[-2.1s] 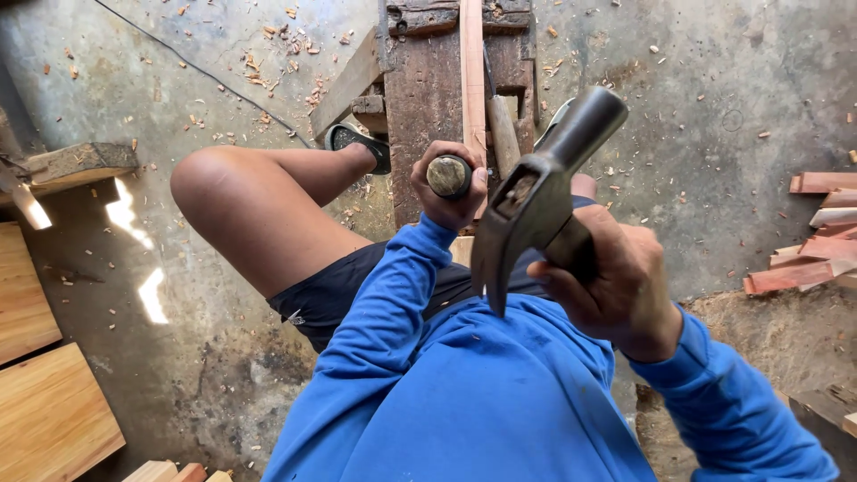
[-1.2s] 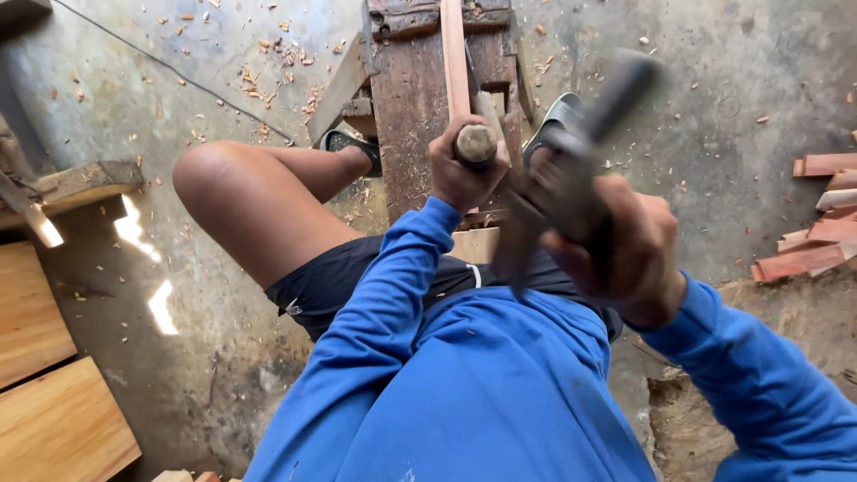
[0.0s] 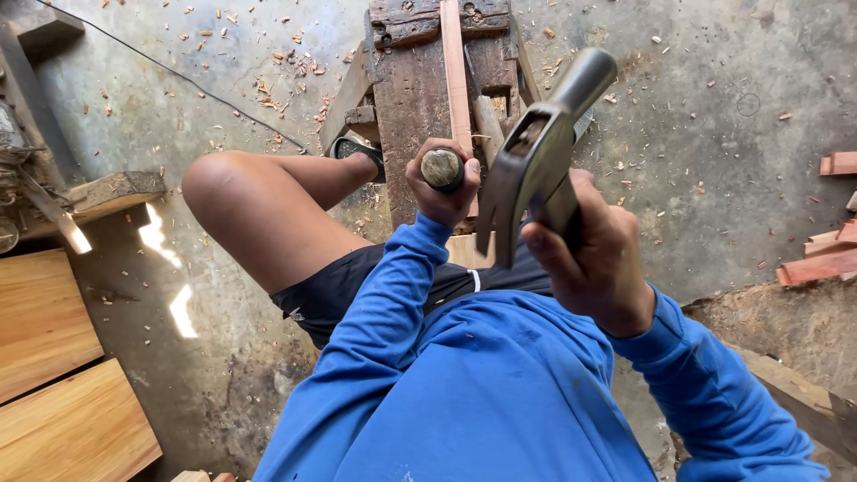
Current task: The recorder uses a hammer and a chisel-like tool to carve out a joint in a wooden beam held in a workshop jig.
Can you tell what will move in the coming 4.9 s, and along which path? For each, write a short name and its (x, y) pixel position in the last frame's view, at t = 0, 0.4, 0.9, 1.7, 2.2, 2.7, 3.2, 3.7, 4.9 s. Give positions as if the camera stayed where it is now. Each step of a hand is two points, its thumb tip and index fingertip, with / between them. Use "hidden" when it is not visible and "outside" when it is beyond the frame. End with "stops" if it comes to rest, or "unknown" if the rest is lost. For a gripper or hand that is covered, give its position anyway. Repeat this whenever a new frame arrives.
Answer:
claw hammer: (546, 167) (470, 205) (534, 189) (626, 245) (580, 185) (588, 235) (583, 226) (591, 230) (516, 84)
chisel with black-wrapped handle: (445, 174) (430, 172) (415, 147) (466, 166) (414, 89) (425, 87) (430, 107) stops
chisel with bare wooden handle: (486, 118) (486, 118) (486, 118) (486, 118) (486, 118) (486, 118) (507, 105) outside (469, 71)
left hand: (474, 160)/(463, 155) (459, 162)/(452, 154) (442, 128)/(432, 121) (495, 156)/(483, 145) (423, 46)/(413, 45) (443, 88)/(404, 76) (491, 167)/(523, 149) (469, 42)/(452, 24) (522, 107)/(501, 70)
right hand: (525, 220)/(536, 187) (491, 245)/(526, 220) (528, 233)/(543, 187) (610, 270)/(577, 231) (562, 229)/(560, 227) (582, 238)/(571, 261) (581, 226)/(567, 249) (592, 229)/(572, 252) (542, 83)/(561, 92)

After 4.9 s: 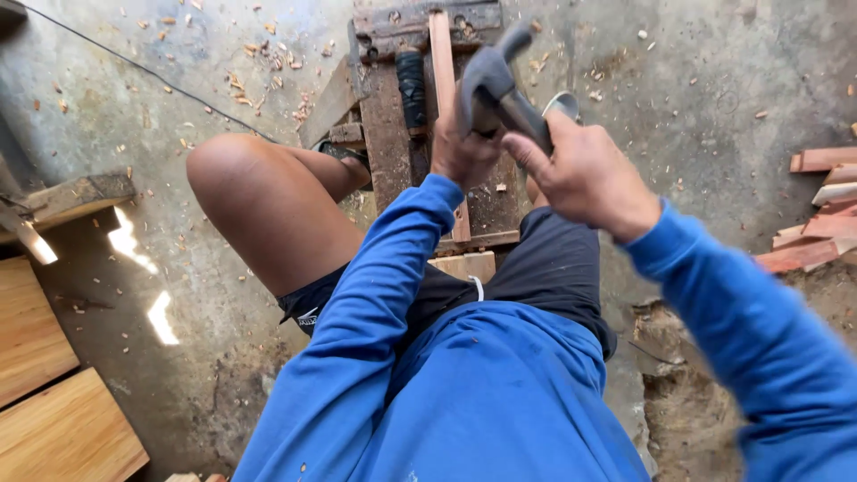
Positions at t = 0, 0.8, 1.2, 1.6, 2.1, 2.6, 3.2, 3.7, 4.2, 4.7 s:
claw hammer: (512, 104) (597, 92) (572, 39) (588, 24) (560, 84) (519, 72) (517, 37) (542, 37) (525, 6) outside
chisel with bare wooden handle: (474, 127) (466, 113) (469, 91) (467, 94) (495, 190) (465, 92) (460, 112) (460, 119) (482, 116) (430, 83)
left hand: (513, 118)/(492, 79) (506, 123)/(499, 113) (497, 92)/(484, 89) (501, 94)/(488, 87) (523, 209)/(528, 182) (493, 92)/(475, 86) (493, 114)/(475, 103) (501, 122)/(489, 106) (515, 133)/(508, 107) (480, 84)/(462, 70)
right hand: (540, 108)/(558, 113) (591, 134)/(586, 154) (572, 66)/(563, 75) (576, 16)/(577, 49) (556, 104)/(563, 132) (497, 80)/(534, 80) (510, 66)/(546, 89) (528, 58)/(535, 65) (506, 33)/(527, 28) (498, 24)/(519, 0)

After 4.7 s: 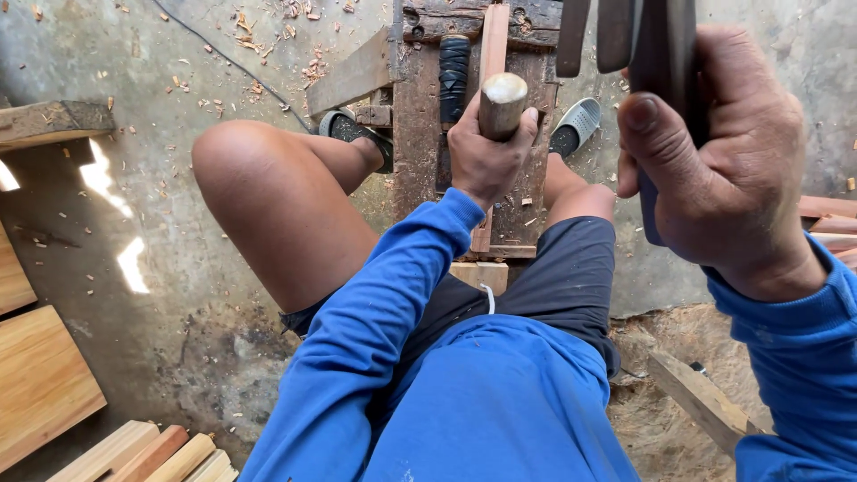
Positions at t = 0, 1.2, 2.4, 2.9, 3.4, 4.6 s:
claw hammer: (659, 74) (572, 38) (604, 163) (538, 237) (496, 305) (506, 303)
chisel with bare wooden handle: (498, 118) (499, 118) (509, 166) (491, 122) (491, 119) (489, 163)
narrow reddish wooden beam: (491, 67) (491, 67) (521, 117) (504, 71) (500, 61) (480, 130)
left hand: (536, 111)/(517, 91) (522, 117)/(507, 101) (542, 173)/(525, 146) (517, 122)/(505, 118) (518, 115)/(506, 108) (541, 173)/(522, 162)
right hand: (628, 108)/(640, 70) (569, 71)/(600, 88) (588, 202)/(590, 216) (518, 266)/(531, 267) (492, 331)/(501, 332) (505, 322)/(504, 330)

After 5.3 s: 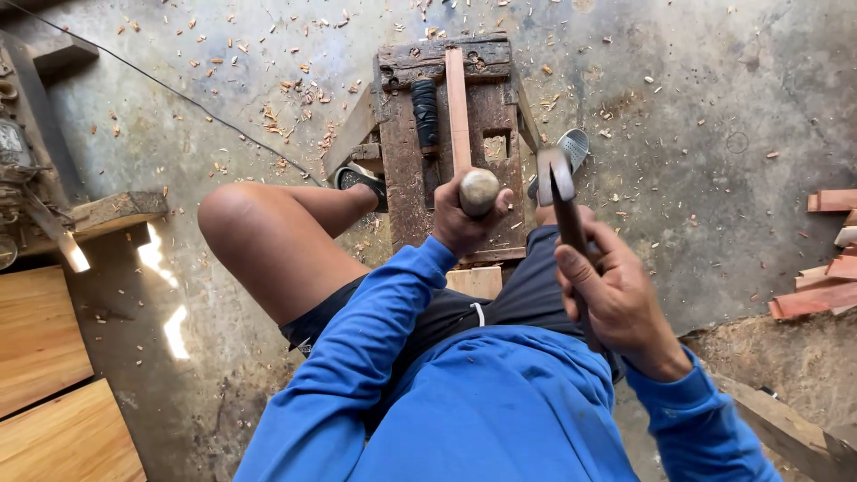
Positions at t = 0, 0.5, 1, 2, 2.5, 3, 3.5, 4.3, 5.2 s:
claw hammer: (568, 225) (521, 216) (548, 237) (474, 278) (526, 256) (549, 230) (526, 235) (530, 275) (571, 26)
chisel with bare wooden handle: (477, 195) (470, 221) (481, 199) (467, 178) (474, 184) (476, 191) (478, 213) (496, 161) (471, 112)
left hand: (509, 195)/(493, 187) (503, 229)/(498, 210) (502, 203)/(492, 188) (505, 176)/(492, 167) (508, 180)/(496, 174) (509, 184)/(498, 178) (510, 226)/(499, 202) (535, 166)/(517, 159) (496, 94)/(489, 95)
right hand: (561, 250)/(557, 244) (529, 265)/(552, 248) (539, 274)/(556, 272) (478, 300)/(502, 293) (525, 283)/(540, 288) (543, 264)/(556, 258) (533, 277)/(556, 264) (526, 299)/(536, 319) (535, 11)/(542, 15)

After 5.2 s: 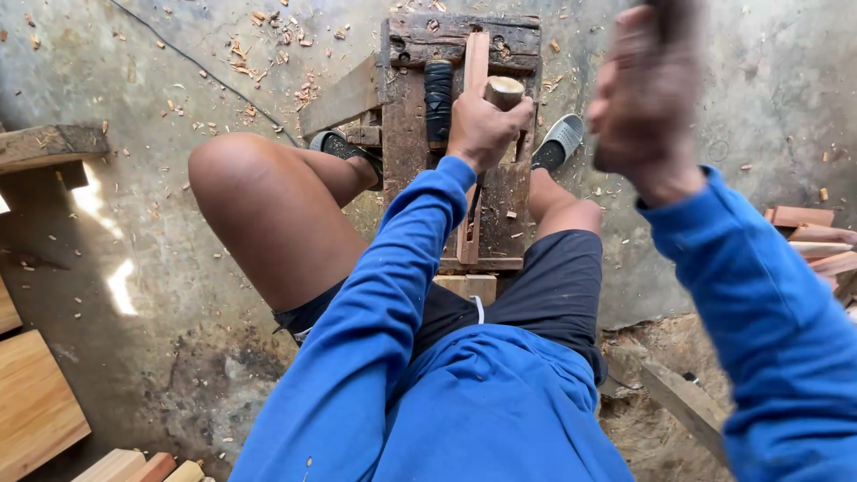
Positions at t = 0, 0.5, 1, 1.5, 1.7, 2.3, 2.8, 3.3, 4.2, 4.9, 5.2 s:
claw hammer: (656, 60) (538, 102) (529, 117) (574, 268) (563, 278) (555, 280) (539, 285) (542, 289) (561, 292) (544, 265) (546, 286)
chisel with bare wooden handle: (495, 114) (497, 119) (492, 138) (471, 225) (471, 242) (448, 205) (473, 203) (501, 336) (425, 273) (470, 283) (472, 293)
left hand: (529, 100)/(519, 97) (529, 106)/(518, 98) (525, 132)/(511, 115) (504, 220)/(477, 204) (473, 259)/(469, 233) (505, 197)/(477, 190) (520, 192)/(498, 189) (524, 350)/(529, 343) (457, 258)/(434, 252) (508, 306)/(492, 280) (502, 291)/(490, 282)
right hand: (618, 35)/(620, 36) (535, 120)/(563, 126) (527, 135)/(551, 149) (568, 273)/(557, 282) (556, 284)/(548, 295) (546, 292)/(543, 303) (532, 301)/(527, 305) (537, 308)/(530, 312) (557, 300)/(545, 308) (537, 273)/(531, 285) (540, 301)/(532, 304)

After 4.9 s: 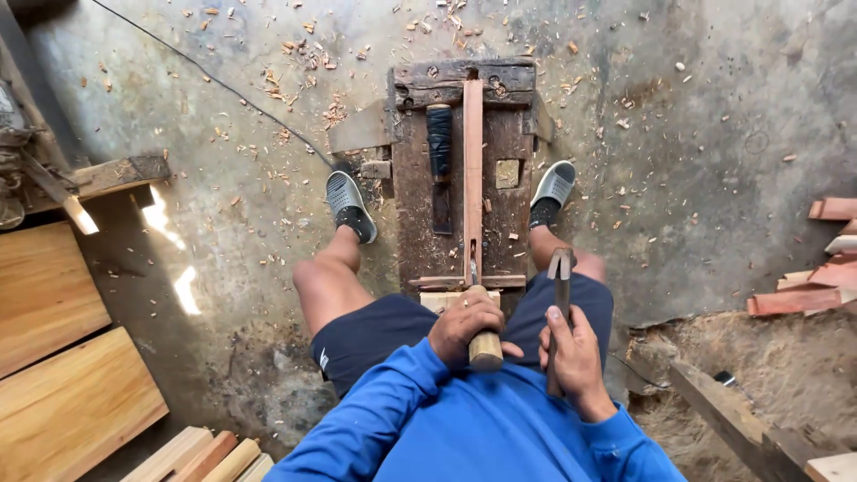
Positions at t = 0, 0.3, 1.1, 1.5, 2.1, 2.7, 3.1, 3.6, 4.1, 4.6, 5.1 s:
claw hammer: (561, 301) (562, 327) (503, 440) (505, 470) (492, 389) (569, 397) (553, 384) (485, 329) (505, 347) (528, 343) (532, 363)
chisel with bare wooden handle: (482, 328) (482, 345) (481, 372) (481, 362) (474, 355) (508, 307) (502, 325) (479, 293) (453, 287) (463, 286) (490, 310)
left hand: (520, 352)/(504, 327) (513, 343)/(500, 337) (494, 373)/(499, 369) (497, 377)/(504, 371) (492, 359)/(501, 357) (544, 325)/(531, 291) (533, 336)/(520, 320) (523, 306)/(505, 287) (498, 285)/(479, 274) (505, 285)/(491, 277) (511, 307)/(513, 298)
right hand: (553, 310)/(548, 320) (554, 343)/(547, 343) (520, 453)/(528, 438) (508, 468)/(520, 454) (517, 397)/(521, 391) (548, 417)/(554, 418) (538, 406)/(547, 404) (482, 353)/(506, 346) (500, 371)/(522, 367) (519, 369)/(530, 357) (524, 394)/(549, 364)

